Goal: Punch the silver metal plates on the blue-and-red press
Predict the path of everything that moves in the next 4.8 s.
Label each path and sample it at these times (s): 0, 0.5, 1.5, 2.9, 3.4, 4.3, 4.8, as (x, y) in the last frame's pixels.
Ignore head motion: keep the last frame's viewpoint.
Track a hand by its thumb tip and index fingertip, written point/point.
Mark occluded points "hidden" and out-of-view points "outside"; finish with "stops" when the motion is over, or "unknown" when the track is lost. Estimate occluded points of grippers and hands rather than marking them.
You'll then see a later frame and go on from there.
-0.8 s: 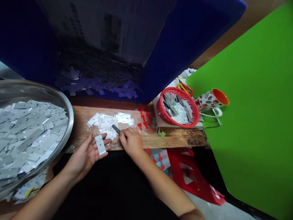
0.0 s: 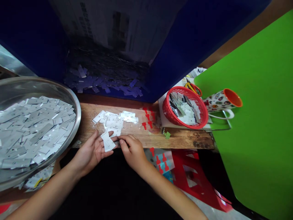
silver metal plate: (106, 144) (110, 150) (111, 146) (110, 140) (104, 137) (105, 139) (96, 142)
silver metal plate: (109, 141) (112, 148) (117, 144) (117, 144) (114, 143) (115, 143) (130, 143)
left hand: (101, 131)/(113, 132) (116, 142)/(119, 141) (116, 144)/(119, 138) (117, 145)/(118, 138) (114, 140)/(112, 131) (108, 135)/(111, 130) (99, 141)/(100, 134)
right hand: (121, 140)/(116, 138) (113, 136)/(112, 138) (121, 136)/(116, 132) (119, 133)/(116, 135) (116, 137)/(116, 134) (116, 138)/(117, 131) (131, 138)/(130, 130)

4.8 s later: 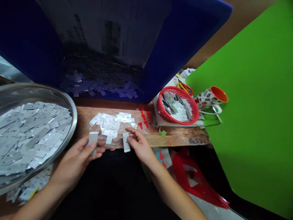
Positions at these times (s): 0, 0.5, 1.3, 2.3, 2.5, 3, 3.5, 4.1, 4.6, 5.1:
silver metal plate: (126, 142) (181, 110) hidden hidden hidden hidden hidden hidden hidden hidden
left hand: (95, 141)/(97, 134) (97, 166)/(100, 152) (109, 126)/(105, 114) (104, 133)/(98, 118) (102, 133)/(97, 118) (101, 133)/(98, 119) (96, 132)/(95, 120) (97, 131)/(96, 121) (99, 130)/(99, 121) (100, 131)/(100, 120)
right hand: (127, 138)/(126, 129) (181, 110)/(182, 99) (127, 119)/(124, 112) (146, 138)/(143, 131) (146, 138)/(144, 131) (147, 136)/(146, 131) stops

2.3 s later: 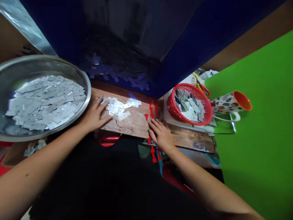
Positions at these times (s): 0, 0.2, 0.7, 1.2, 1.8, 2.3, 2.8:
left hand: (111, 116)/(108, 101) (110, 116)/(107, 101) (109, 115)/(108, 102) (104, 113)/(105, 102) (105, 112)/(106, 103) (107, 112)/(109, 103) (108, 113)/(109, 104)

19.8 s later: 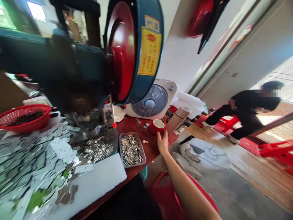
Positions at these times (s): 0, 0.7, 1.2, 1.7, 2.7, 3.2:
silver metal plate: (84, 169) (84, 169) (84, 169) (86, 169) (81, 155) (78, 158)
right hand: (158, 133)/(164, 130) (140, 145)/(140, 138) (134, 138)/(134, 135) (106, 144)/(105, 146) (105, 145)/(105, 146) (104, 142)/(103, 144)

